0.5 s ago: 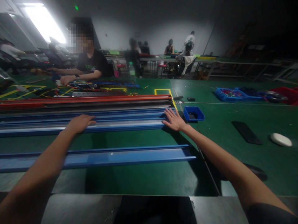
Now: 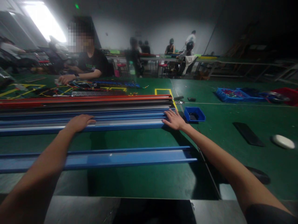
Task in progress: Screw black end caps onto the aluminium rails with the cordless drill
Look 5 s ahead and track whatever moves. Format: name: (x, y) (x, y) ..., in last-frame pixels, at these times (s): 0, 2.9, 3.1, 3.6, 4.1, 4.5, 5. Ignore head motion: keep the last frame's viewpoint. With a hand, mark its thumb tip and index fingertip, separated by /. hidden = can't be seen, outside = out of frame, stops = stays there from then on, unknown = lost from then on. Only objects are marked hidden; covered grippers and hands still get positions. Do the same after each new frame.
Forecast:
blue aluminium rail: (93, 126) (100, 122) (100, 123) (108, 124) stops
blue aluminium rail: (98, 160) (98, 160) (98, 160) (98, 160) (99, 157) (95, 150) (92, 142)
right hand: (163, 120)/(164, 112) (162, 118)/(165, 115) (162, 118)/(165, 115) (168, 110)/(169, 106) (178, 103)/(179, 103) (197, 102)/(195, 107) (191, 112)/(191, 113)

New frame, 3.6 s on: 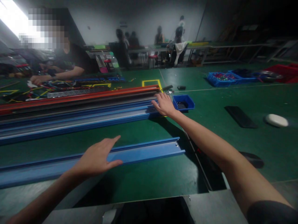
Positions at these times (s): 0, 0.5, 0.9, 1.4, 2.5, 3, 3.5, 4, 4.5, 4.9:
blue aluminium rail: (88, 161) (86, 161) (80, 154) (77, 146) (76, 152) (74, 154) (75, 153) (67, 154) (72, 155) (77, 154)
black end cap: hidden hidden hidden hidden hidden (179, 96) (175, 94) (155, 127) (151, 134) (155, 128)
left hand: (119, 163)/(122, 138) (122, 165)/(119, 148) (115, 152)/(113, 140) (109, 145)/(106, 132) (93, 138)/(91, 142) (90, 137)/(90, 140) (91, 137)/(91, 139) (97, 134)/(95, 138) (149, 150)/(143, 136) (149, 148)/(143, 137)
right hand: (152, 101)/(155, 97) (162, 91)/(165, 92) (184, 89)/(184, 94) (179, 100)/(180, 102) (179, 99)/(178, 99) (181, 93)/(180, 91) (175, 91)/(174, 92) (156, 124)/(153, 124) (155, 131)/(151, 129) (156, 134)/(152, 130)

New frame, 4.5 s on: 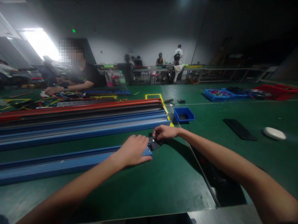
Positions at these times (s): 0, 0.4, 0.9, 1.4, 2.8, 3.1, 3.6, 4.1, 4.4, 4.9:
blue aluminium rail: (72, 163) (79, 160) (78, 160) (78, 160) (80, 160) stops
black end cap: (154, 143) (158, 137) (152, 146) (150, 148) stops
left hand: (152, 159)/(146, 144) (152, 156)/(146, 146) (153, 157)/(146, 145) (152, 156)/(148, 144) (153, 157)/(154, 145) stops
right hand: (158, 140)/(154, 138) (159, 143)/(155, 139) (156, 146)/(153, 141) (153, 152)/(149, 143) (183, 119)/(180, 120) (182, 119)/(180, 119) (183, 118)/(186, 117) (183, 120)/(182, 119) (182, 121)/(182, 121) (182, 120)/(185, 118)

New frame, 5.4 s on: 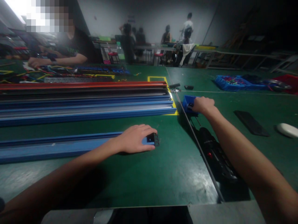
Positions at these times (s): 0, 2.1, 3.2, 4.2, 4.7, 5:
black cordless drill: (217, 156) (217, 156) (217, 156) (217, 156) (217, 156) (222, 170)
small black screw: hidden hidden (161, 131) (161, 139) stops
left hand: (155, 148)/(157, 135) (155, 148)/(157, 134) (151, 148)/(152, 137) stops
right hand: (192, 107)/(195, 104) (195, 106)/(195, 108) (161, 134)/(160, 134) (192, 119)/(196, 121) (197, 122)/(198, 125) (189, 129)/(191, 132)

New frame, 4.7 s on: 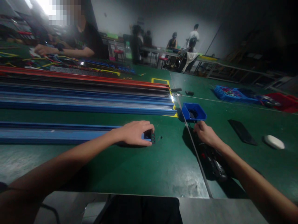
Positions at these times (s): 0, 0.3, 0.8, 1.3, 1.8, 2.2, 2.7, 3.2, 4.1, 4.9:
blue aluminium rail: (72, 135) (71, 134) (72, 135) (78, 135) (72, 135) stops
black cordless drill: (213, 160) (213, 168) (211, 167) (212, 169) (212, 169) (215, 172) (215, 172) (215, 175) (210, 168) (212, 171)
left hand: (151, 144)/(151, 134) (151, 145)/(151, 135) (151, 144)/(151, 134) (154, 146)/(161, 129) (188, 151)/(191, 142) (187, 147)/(188, 145) (187, 150)/(193, 141) (185, 156)/(188, 149) (164, 171)/(163, 167) (160, 147)/(157, 147)
right hand: (194, 125)/(195, 128) (187, 130)/(189, 133) (181, 132)/(183, 134) (191, 135)/(191, 134) (193, 142)/(197, 150) (191, 151)/(196, 155) (192, 151)/(193, 151) (183, 154)/(179, 142) (225, 164)/(204, 154) (214, 165)/(208, 161)

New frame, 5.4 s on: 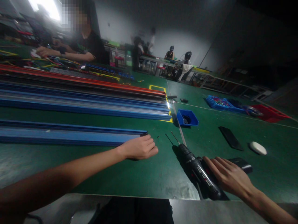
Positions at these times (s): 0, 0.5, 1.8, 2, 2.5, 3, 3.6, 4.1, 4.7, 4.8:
black cordless drill: (203, 175) (212, 139) (181, 138) stops
left hand: (155, 150)/(151, 150) (156, 150)/(156, 150) (136, 116)/(134, 116) (137, 117)/(135, 117) (139, 119)/(137, 118) (140, 121)/(136, 119) (140, 120)/(139, 119) stops
right hand: (212, 166)/(203, 159) (197, 153)/(189, 141) (183, 141)/(175, 147) (185, 140)/(175, 147) (186, 148)/(175, 148) stops

